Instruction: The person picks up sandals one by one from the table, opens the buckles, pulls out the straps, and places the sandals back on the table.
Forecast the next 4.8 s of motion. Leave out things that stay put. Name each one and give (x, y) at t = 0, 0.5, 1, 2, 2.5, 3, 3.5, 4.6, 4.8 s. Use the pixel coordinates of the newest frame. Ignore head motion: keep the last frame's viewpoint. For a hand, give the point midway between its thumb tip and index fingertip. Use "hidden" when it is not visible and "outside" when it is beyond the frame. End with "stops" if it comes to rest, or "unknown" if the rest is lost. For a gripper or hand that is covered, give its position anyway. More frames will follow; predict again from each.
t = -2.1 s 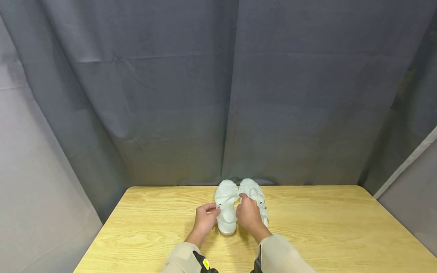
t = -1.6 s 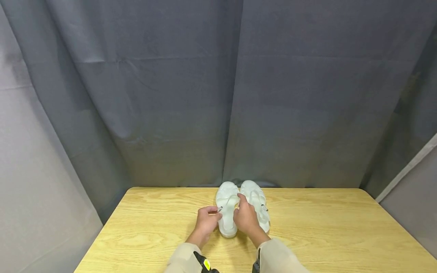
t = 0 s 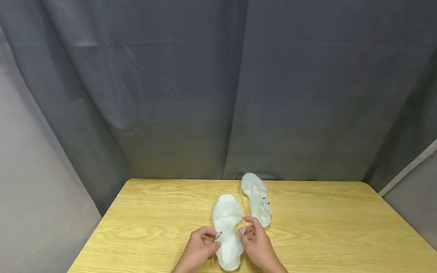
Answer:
right hand: (246, 223) (247, 225) (229, 226) (226, 236) (225, 237) (226, 239) (225, 242) (225, 238) (225, 238)

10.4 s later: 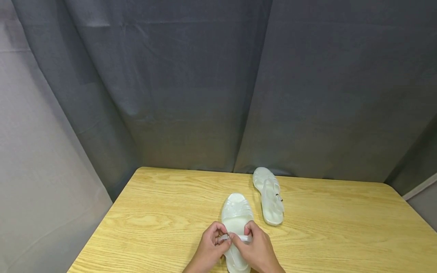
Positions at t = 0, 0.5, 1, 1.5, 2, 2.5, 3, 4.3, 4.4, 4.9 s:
white translucent sandal: (237, 231) (237, 231) (237, 230) (237, 231) (237, 231) (237, 231) (237, 231) (237, 232) (237, 232) (232, 219)
left hand: (236, 234) (236, 233) (236, 234) (237, 234) (236, 234) (236, 233) (237, 233) (235, 242) (235, 241) (230, 229)
right hand: (243, 232) (237, 228) (235, 233) (238, 234) (239, 232) (240, 230) (245, 224) (255, 243) (255, 242) (249, 225)

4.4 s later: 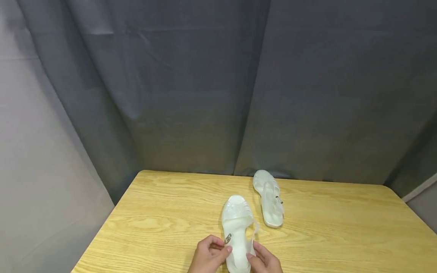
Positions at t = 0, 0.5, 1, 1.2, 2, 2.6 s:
white translucent sandal: (237, 234) (232, 221) (225, 208) (224, 205) (224, 196) (225, 197)
left hand: (235, 243) (230, 231) (225, 217) (223, 214) (221, 205) (228, 187)
right hand: (255, 243) (249, 227) (242, 213) (240, 209) (237, 200) (250, 188)

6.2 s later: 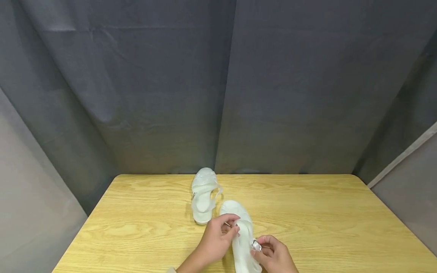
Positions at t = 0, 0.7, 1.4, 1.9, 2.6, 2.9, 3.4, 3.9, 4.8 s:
left hand: (247, 221) (246, 233) (256, 252) stops
right hand: (258, 244) (261, 255) (265, 264) (265, 262) (261, 261) (261, 258) (260, 258) (262, 257) (258, 252)

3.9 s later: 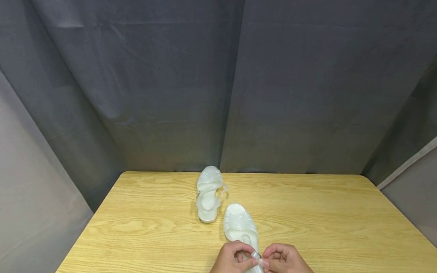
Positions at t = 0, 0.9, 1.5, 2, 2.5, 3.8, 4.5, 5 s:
right hand: (267, 257) (263, 252) (260, 249) (265, 250) (266, 256) (264, 254) (267, 258) (264, 253)

